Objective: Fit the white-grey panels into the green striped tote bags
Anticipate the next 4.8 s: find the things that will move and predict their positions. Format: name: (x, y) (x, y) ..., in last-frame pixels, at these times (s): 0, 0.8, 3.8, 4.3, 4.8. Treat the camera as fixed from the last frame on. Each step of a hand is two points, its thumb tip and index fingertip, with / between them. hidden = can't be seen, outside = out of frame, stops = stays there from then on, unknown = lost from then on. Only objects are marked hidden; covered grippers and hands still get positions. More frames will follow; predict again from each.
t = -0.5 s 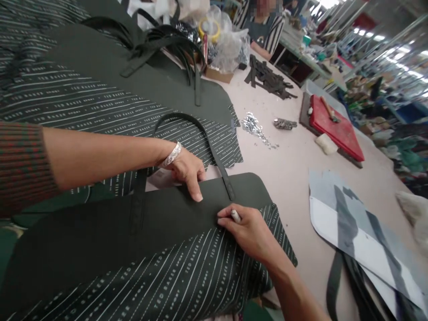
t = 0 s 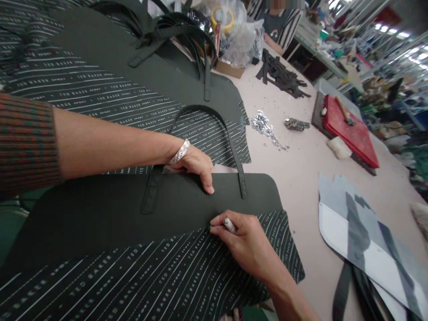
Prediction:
white-handled awl tool: (230, 226) (222, 227) (292, 147) (299, 168) (267, 170)
small silver backing plate: hidden hidden hidden (267, 151) (246, 146)
left hand: (216, 198)/(209, 196) (209, 210)/(209, 206) unknown
right hand: (214, 229)/(211, 232) (209, 226)/(210, 229) (284, 146)/(278, 153) (270, 156)/(266, 153) (246, 142)/(249, 154)

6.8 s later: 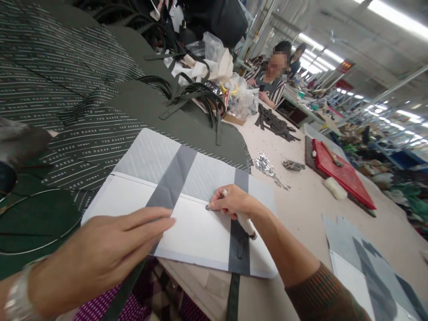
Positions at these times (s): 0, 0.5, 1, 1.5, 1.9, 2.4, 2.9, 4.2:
white-handled awl tool: (243, 220) (244, 222) (232, 208) (233, 208) (230, 207) (229, 207) (227, 206) (205, 202)
right hand: (209, 207)/(214, 205) (212, 200)/(216, 202) (271, 178)/(262, 183) (261, 184)/(257, 189) (259, 182)/(255, 188) (258, 182)/(255, 188) (257, 180)/(252, 188) (231, 183)/(220, 197)

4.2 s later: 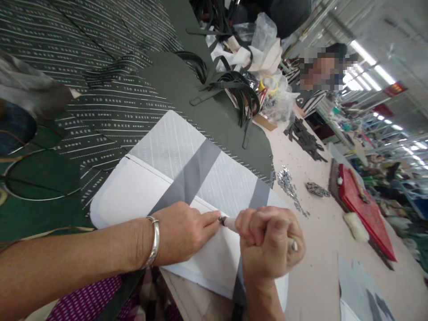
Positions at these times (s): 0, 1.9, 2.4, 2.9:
white-grey bag panel with green striped front: (191, 205) hidden outside hidden
small silver backing plate: (221, 218) (210, 199) (347, 294) hidden

